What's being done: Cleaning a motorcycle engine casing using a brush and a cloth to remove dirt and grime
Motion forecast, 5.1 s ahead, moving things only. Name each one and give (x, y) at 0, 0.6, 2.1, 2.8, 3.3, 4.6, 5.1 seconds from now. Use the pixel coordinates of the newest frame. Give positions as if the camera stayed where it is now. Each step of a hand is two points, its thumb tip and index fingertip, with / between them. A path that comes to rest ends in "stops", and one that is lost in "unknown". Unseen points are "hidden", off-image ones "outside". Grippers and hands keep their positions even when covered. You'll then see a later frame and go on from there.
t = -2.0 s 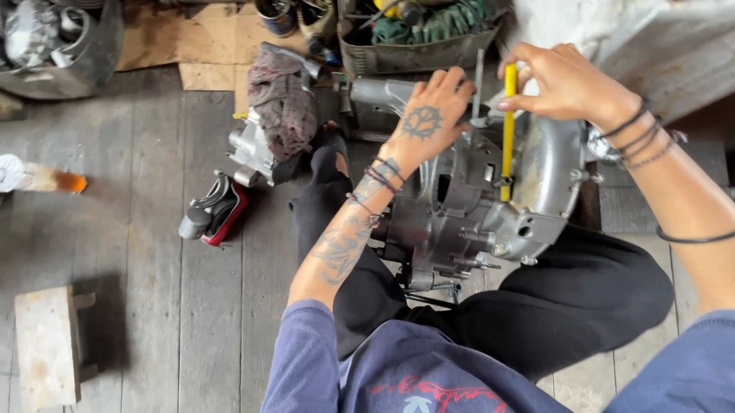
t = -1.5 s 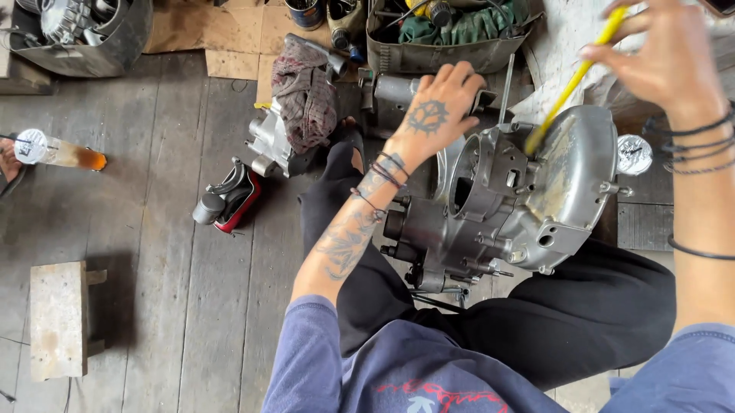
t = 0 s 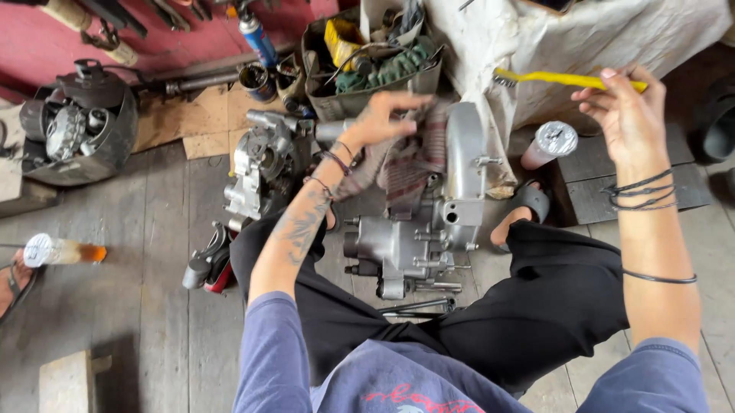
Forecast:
yellow-handled wire brush: (568, 79) (541, 81) (522, 90) (537, 101) (529, 100) (537, 103) (526, 101)
grey-red striped rag: (396, 158) (409, 170) (395, 148) (392, 147) (389, 149) (413, 181) (402, 180)
left hand: (416, 128)/(432, 100) (419, 138)/(418, 138) (434, 161)/(436, 151) (425, 155)/(429, 146) (429, 144)/(438, 140) (448, 211)/(443, 190) (456, 212)/(454, 207)
right hand: (607, 73)/(618, 82) (571, 73)/(582, 81) (546, 80)/(559, 87) (566, 89)/(574, 95) (551, 88)/(564, 91) (558, 91)/(571, 97) (549, 90)/(555, 91)

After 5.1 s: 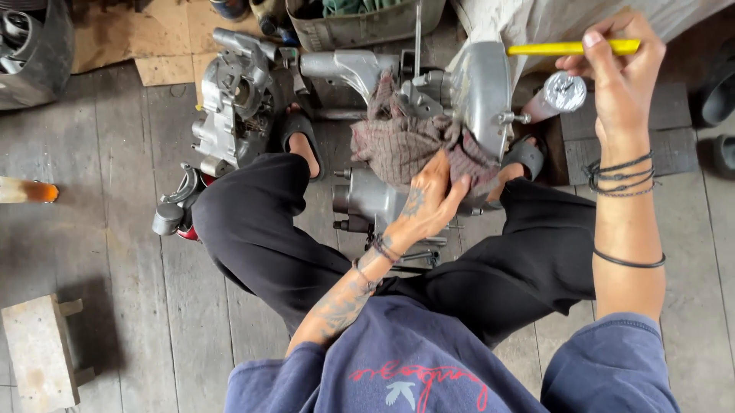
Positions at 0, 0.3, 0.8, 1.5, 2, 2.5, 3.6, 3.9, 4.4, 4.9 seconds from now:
yellow-handled wire brush: (558, 48) (558, 57) (553, 60) (564, 68) (560, 74) (564, 77) (571, 76) (571, 76) (561, 71) (599, 77)
grey-red striped rag: (411, 142) (412, 144) (410, 152) (410, 146) (397, 156) (395, 174) (407, 162) (402, 160) (407, 162) (420, 165)
left hand: (464, 179)/(461, 172) (477, 191)/(459, 161) (471, 225)/(447, 167) (466, 213)/(447, 161) (429, 237)/(421, 199) (457, 223)/(440, 207) (445, 192)/(440, 182) (440, 185)/(446, 188) (475, 205)/(467, 209) (451, 216)/(429, 201)
right hand: (590, 36)/(596, 38) (581, 45)/(586, 47) (571, 49)/(577, 50) (589, 52)/(593, 59) (589, 58)/(594, 65) (594, 61)/(602, 66) (599, 63)/(606, 63) (597, 58)/(606, 57) (591, 52)/(587, 56) (625, 64)/(633, 69)

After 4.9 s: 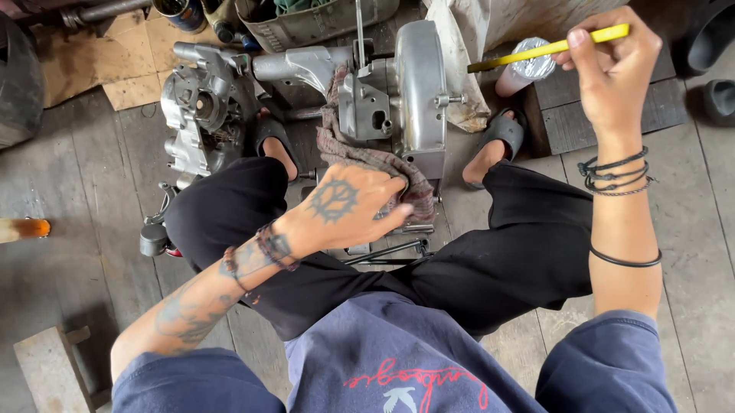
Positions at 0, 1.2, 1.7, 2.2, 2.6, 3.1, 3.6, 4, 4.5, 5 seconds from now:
yellow-handled wire brush: (549, 48) (496, 211) (523, 208) (483, 202) (485, 201) (467, 201) (427, 212) (432, 224) (444, 226) (435, 208)
grey-red striped rag: (370, 158) (332, 164) (337, 167) (354, 158) (349, 162) (352, 153) (346, 163) (347, 157) (341, 162) (342, 162)
left hand: (406, 207)/(384, 194) (398, 198)/(397, 176) (410, 191)/(426, 172) (429, 191)/(442, 158) (451, 207)/(447, 155) (426, 188)/(430, 169) (432, 187)/(423, 177) (412, 200)/(407, 158) (416, 194)/(411, 161) (417, 201)/(414, 168)
right hand: (573, 33)/(583, 36) (442, 193)/(431, 189) (487, 188)/(487, 184) (459, 189)/(449, 185) (463, 185)/(456, 183) (442, 186)/(438, 193) (393, 225)/(436, 208) (417, 229)/(433, 240) (457, 205)/(445, 235) (398, 235)/(452, 226)

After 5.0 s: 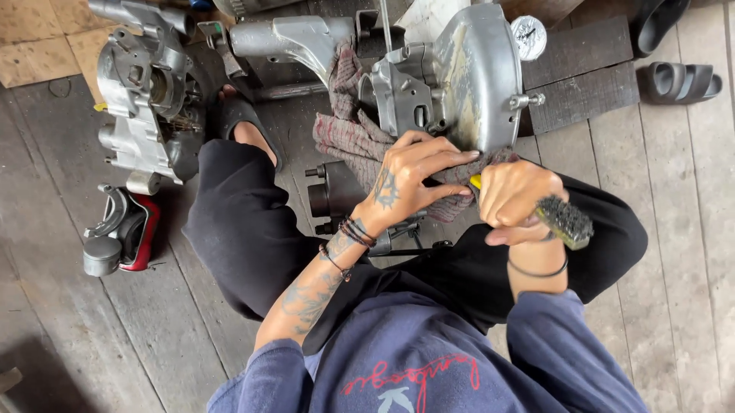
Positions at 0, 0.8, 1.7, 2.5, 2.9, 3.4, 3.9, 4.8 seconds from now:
yellow-handled wire brush: (526, 206) (534, 211) (549, 197) (543, 219) (527, 211) (532, 206) (645, 237) (618, 132)
grey-red striped rag: (377, 149) (379, 152) (389, 131) (384, 137) (384, 137) (385, 132) (387, 153) (409, 182)
large silver engine casing: (425, 126) (427, 129) (432, 111) (431, 116) (431, 118) (434, 113) (431, 129) (459, 110)
left hand: (472, 191)/(473, 155) (475, 188)/(472, 158) (471, 174)/(479, 131) (471, 178)/(478, 144) (471, 177)/(478, 144) (475, 178)/(483, 140) (465, 200)/(478, 172) (418, 205)/(413, 187)
right hand: (483, 239)/(543, 224) (495, 244)/(539, 224) (545, 188)/(542, 217) (536, 216)/(531, 247) (513, 195)/(515, 231) (517, 189)/(523, 228) (731, 311)/(682, 302) (613, 127)/(601, 107)

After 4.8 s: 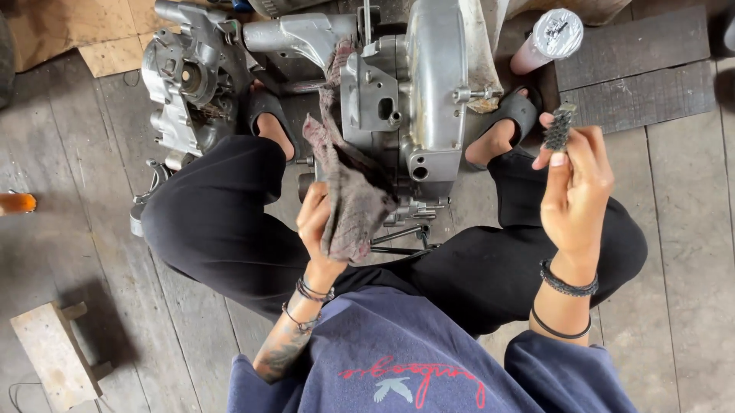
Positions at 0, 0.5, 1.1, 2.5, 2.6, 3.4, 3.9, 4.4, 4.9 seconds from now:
yellow-handled wire brush: (559, 151) (554, 166) (526, 156) (511, 163) (511, 158) (465, 183) (468, 188) (472, 182) (488, 177)
grey-red striped rag: (347, 189) (367, 162) (365, 161) (368, 140) (376, 135) (354, 169) (358, 167) (347, 171) (327, 171)
large silver engine casing: (396, 126) (396, 126) (396, 126) (396, 126) (396, 126) (386, 138) (390, 145) (385, 150) (375, 145)
left hand: (353, 211)/(351, 195) (394, 186)/(395, 199) (412, 171)/(404, 187) (405, 171)/(403, 142) (410, 171)/(409, 141) (391, 191)/(384, 190) (401, 193)/(392, 202) (408, 189)/(394, 204) (387, 185)/(389, 196)
right hand: (554, 146)/(541, 124) (550, 157)/(536, 140) (537, 151)/(512, 142) (514, 154)/(493, 148) (509, 152)/(486, 146) (462, 172)/(454, 164) (462, 176)/(458, 173) (468, 164)/(460, 165) (488, 159)/(473, 153)

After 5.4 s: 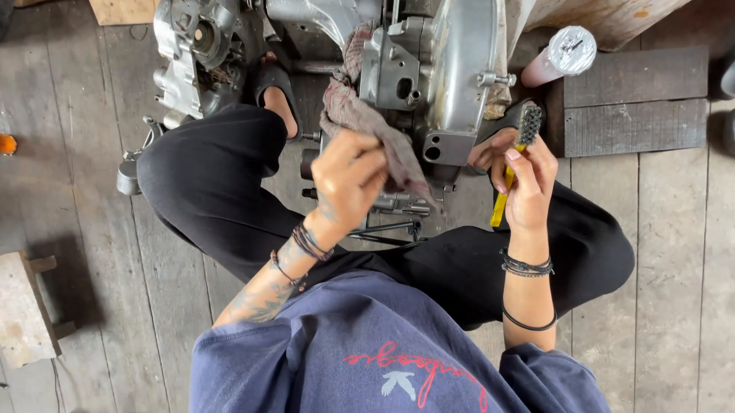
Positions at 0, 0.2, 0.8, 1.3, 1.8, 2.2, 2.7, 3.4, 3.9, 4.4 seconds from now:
yellow-handled wire brush: (512, 166) (514, 167) (513, 172) (546, 147) (531, 137) (531, 117) (526, 117) (572, 130) (562, 120) (568, 126)
grey-red striped rag: (365, 124) (362, 133) (413, 139) (296, 58) outside outside (195, 20) (169, 13) stops
large silver engine casing: (411, 109) (411, 109) (411, 109) (403, 116) (402, 112) (399, 105) (395, 111) (392, 119) (392, 119) (410, 111)
left hand: (387, 150)/(387, 167) (362, 134)/(371, 150) (413, 111)/(403, 119) (230, 11)/(219, 14) (160, 18)/(138, 13) outside (140, 19)/(148, 20) (227, 9)/(234, 37) (363, 75)/(376, 1) (382, 68)/(370, 24)
right hand: (510, 152)/(496, 143) (513, 151)/(498, 144) (510, 152)/(495, 145) (549, 130)/(547, 107) (534, 116)/(531, 97) (529, 109)/(525, 90) (534, 113)/(534, 99) (595, 105)/(590, 93) (490, 117)/(517, 133) (488, 127)/(521, 142)

